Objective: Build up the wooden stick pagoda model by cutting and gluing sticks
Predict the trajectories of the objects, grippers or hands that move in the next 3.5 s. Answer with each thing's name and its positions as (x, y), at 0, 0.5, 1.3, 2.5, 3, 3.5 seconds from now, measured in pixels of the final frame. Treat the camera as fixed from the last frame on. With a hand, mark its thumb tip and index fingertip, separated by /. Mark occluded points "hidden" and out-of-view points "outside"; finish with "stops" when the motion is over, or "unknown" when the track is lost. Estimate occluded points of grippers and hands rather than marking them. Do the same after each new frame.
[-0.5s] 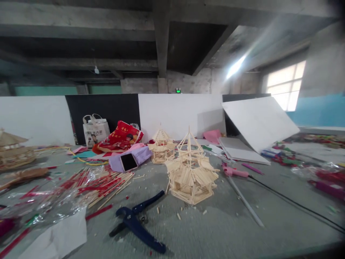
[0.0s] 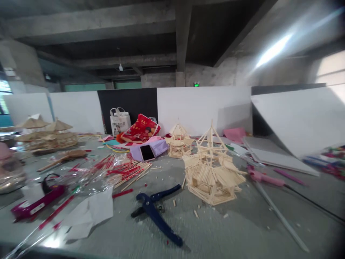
blue-handled cutter: (150, 207) (151, 201) (138, 196) (139, 190) stops

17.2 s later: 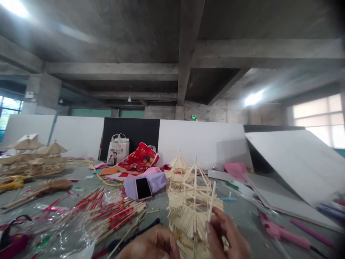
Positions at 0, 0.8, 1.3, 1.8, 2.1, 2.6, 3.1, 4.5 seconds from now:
short wooden stick: (212, 201) (204, 183) (204, 182) (204, 181) (203, 181) (204, 180) (203, 181) (201, 180)
left hand: outside (165, 252)/(174, 253) (166, 251)/(174, 250) (167, 250)/(174, 249) (167, 251)/(173, 250) (167, 251)/(174, 250) (168, 254)/(175, 251) (169, 254)/(175, 252)
right hand: (209, 226)/(210, 211) (209, 197)/(206, 190) (209, 197)/(207, 189) (211, 198)/(207, 190) (212, 199)/(209, 190) (211, 198)/(207, 189) (209, 197)/(205, 190) (207, 194)/(203, 185)

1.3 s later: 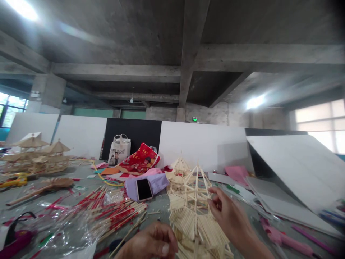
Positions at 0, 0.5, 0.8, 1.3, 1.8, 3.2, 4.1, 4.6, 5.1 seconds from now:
short wooden stick: (206, 184) (205, 184) (205, 183) (206, 182) (205, 183) (202, 182) (211, 186) (227, 188) (242, 191)

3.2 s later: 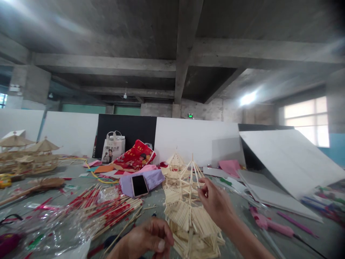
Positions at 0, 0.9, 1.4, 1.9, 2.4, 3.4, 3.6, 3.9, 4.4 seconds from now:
short wooden stick: (197, 176) (205, 180) (220, 181) (234, 183) (227, 177) (213, 165) (211, 167) (209, 172) (212, 172)
right hand: (202, 189)/(199, 181) (211, 195)/(209, 185) unknown

